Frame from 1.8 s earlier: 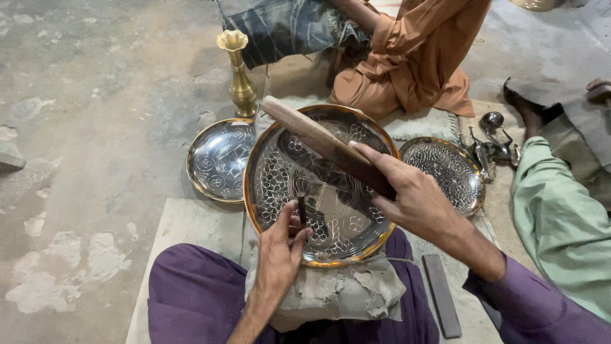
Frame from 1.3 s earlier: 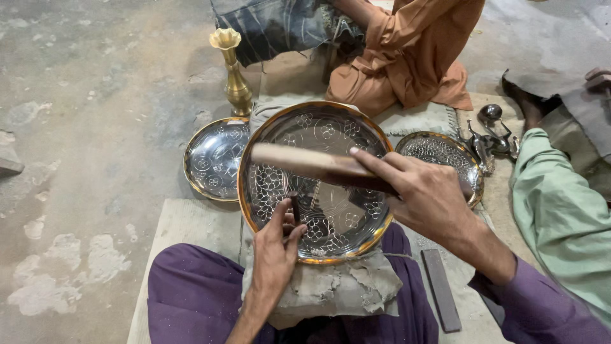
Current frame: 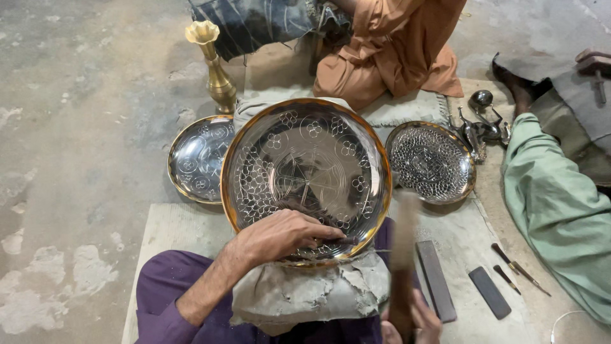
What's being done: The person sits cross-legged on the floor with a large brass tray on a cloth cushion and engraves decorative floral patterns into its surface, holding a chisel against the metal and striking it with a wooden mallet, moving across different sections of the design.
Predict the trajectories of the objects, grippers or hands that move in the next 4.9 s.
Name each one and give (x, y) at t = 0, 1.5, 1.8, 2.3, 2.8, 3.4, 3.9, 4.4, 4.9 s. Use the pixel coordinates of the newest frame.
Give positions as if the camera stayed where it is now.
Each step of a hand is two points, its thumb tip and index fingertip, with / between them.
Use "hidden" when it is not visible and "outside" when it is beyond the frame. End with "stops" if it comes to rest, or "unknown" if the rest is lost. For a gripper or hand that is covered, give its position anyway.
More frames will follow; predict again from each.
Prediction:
long wooden mallet stick: (403, 272) (325, 164) (315, 181) (346, 165) (352, 196) (385, 232) (408, 217) (338, 154) (303, 163)
small dark metal chisel: (334, 239) (288, 212) (288, 213) (297, 212) (310, 215) (326, 226) (290, 211) (287, 213) (280, 219)
left hand: (316, 249)/(342, 232) (298, 229)/(284, 201) (299, 228)/(287, 203) (303, 231)/(293, 202) (307, 234)/(307, 203) (316, 242)/(334, 213) (297, 229)/(288, 199) (294, 227)/(283, 201) (295, 231)/(279, 210)
right hand: (391, 315)/(423, 293) (378, 208)/(354, 152) (379, 202)/(337, 157) (404, 199)/(379, 149) (399, 218)/(376, 176) (416, 274)/(409, 231) (419, 258)/(425, 218) (380, 192)/(358, 141) (366, 181)/(330, 138)

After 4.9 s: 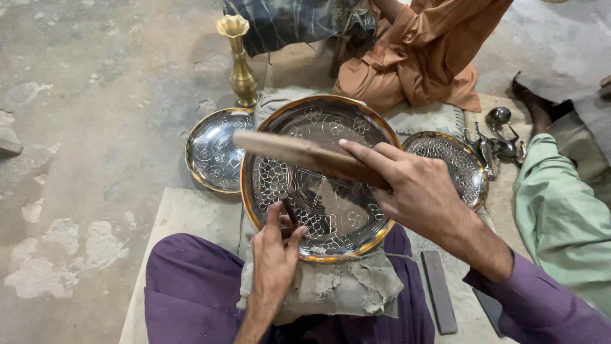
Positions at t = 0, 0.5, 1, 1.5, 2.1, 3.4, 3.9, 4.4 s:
long wooden mallet stick: (320, 160) (357, 179) (428, 241) (426, 255) (405, 222) (344, 161) (394, 180) (413, 242)
small dark metal chisel: (290, 213) (310, 205) (343, 232) (344, 232) (308, 207) (306, 209) (324, 216) (336, 229)
left hand: (304, 227)/(290, 205) (315, 223)/(309, 196) (326, 244)/(349, 224) (327, 242)/(350, 223) (312, 225)/(309, 198) (312, 229)/(303, 200) (317, 235)/(323, 206) (319, 246)/(346, 216)
right hand: (380, 183)/(350, 138) (408, 209)/(388, 161) (422, 266)/(431, 250) (419, 268)/(430, 253) (421, 257)/(422, 223) (392, 201)/(373, 151) (411, 228)/(411, 179) (419, 280)/(427, 236)

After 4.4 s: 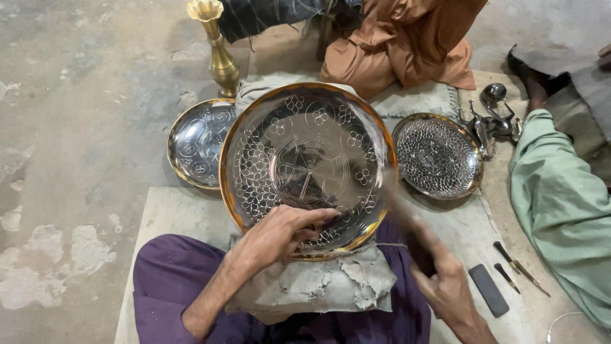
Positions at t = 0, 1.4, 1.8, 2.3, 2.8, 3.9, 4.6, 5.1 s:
long wooden mallet stick: (408, 229) (399, 227) (421, 194) (395, 179) (374, 187) (347, 171) (381, 195) (394, 231)
small dark metal chisel: (327, 222) (332, 220) (329, 212) (324, 208) (296, 205) (297, 210) (319, 208) (329, 219)
left hand: (311, 239)/(337, 208) (319, 234)/(343, 209) (313, 230)/(326, 198) (312, 227)/(319, 197) (306, 223)/(293, 195) (304, 226)/(291, 197) (313, 229)/(316, 196) (321, 238)/(341, 206)
right hand: (415, 267)/(421, 224) (416, 260)/(416, 221) (418, 226)/(431, 190) (426, 225)/(415, 173) (411, 217)/(394, 170) (386, 174)/(342, 142) (416, 219)/(389, 174) (423, 262)/(420, 226)

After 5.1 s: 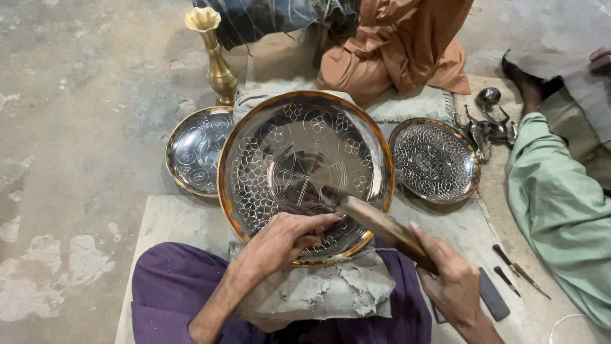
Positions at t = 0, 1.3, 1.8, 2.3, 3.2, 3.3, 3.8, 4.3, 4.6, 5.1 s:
long wooden mallet stick: (393, 235) (437, 245) (427, 200) (356, 160) (290, 164) (312, 187) (330, 187) (360, 204) (382, 214) (391, 235)
small dark metal chisel: (327, 225) (345, 236) (330, 220) (308, 208) (291, 216) (293, 216) (306, 213) (325, 220) (331, 226) (337, 230)
left hand: (320, 244)/(339, 212) (326, 243)/(350, 227) (319, 237)/(332, 207) (310, 229)/(308, 201) (305, 230)/(288, 209) (304, 228)/(291, 202) (310, 231)/(301, 199) (321, 238)/(330, 205) (305, 249)/(341, 214) (318, 248)/(339, 222)
right hand: (422, 266)/(418, 230) (420, 262)/(435, 245) (410, 238)/(421, 210) (394, 196)/(386, 145) (352, 183)/(320, 139) (372, 189)/(324, 161) (391, 206)/(355, 166) (412, 240)/(397, 199) (417, 255)/(418, 222) (408, 271)/(415, 243)

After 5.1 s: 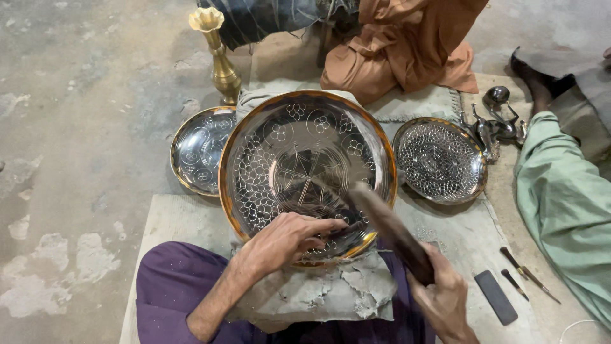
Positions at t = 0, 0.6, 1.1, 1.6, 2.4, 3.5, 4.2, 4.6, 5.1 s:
long wooden mallet stick: (395, 236) (440, 225) (408, 243) (409, 213) (329, 172) (313, 183) (345, 154) (367, 179) (373, 190)
small dark metal chisel: (339, 230) (340, 216) (351, 237) (341, 221) (306, 206) (296, 212) (314, 206) (325, 208) (334, 211)
left hand: (320, 249)/(342, 222) (327, 235)/(346, 206) (329, 242)/(351, 228) (326, 236)/(344, 212) (307, 229)/(302, 201) (310, 223)/(293, 201) (316, 227)/(311, 198) (321, 228)/(322, 199) (322, 234)/(332, 203)
right hand: (412, 273)/(419, 244) (413, 265)/(427, 242) (412, 269)/(425, 254) (415, 256)/(422, 232) (403, 188)/(365, 151) (380, 186)/(337, 156) (396, 213)/(381, 165) (418, 220)/(411, 184) (417, 241)/(413, 202)

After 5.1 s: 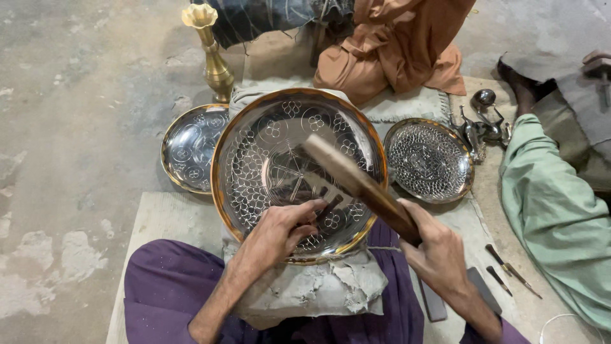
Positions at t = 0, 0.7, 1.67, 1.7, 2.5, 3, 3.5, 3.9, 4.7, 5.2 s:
long wooden mallet stick: (365, 189) (400, 208) (385, 192) (397, 184) (296, 141) (297, 169) (296, 161) (327, 177) (356, 175) (377, 191)
small dark metal chisel: (327, 209) (331, 213) (333, 209) (329, 208) (289, 204) (288, 205) (285, 208) (287, 213) (309, 200) (316, 203)
left hand: (314, 232)/(324, 201) (319, 227)/(337, 202) (315, 225)/(331, 198) (314, 225)/(328, 196) (299, 217)/(286, 195) (300, 216)/(288, 199) (301, 216)/(283, 203) (299, 218)/(279, 199) (309, 219)/(305, 189) (310, 220)/(314, 192)
right hand: (407, 239)/(403, 201) (409, 249)/(418, 230) (410, 235)/(414, 208) (408, 228)/(416, 202) (360, 183)/(343, 128) (373, 180)/(326, 140) (372, 178)/(328, 136) (367, 171)/(322, 153) (389, 189)/(370, 156) (422, 216)/(400, 176)

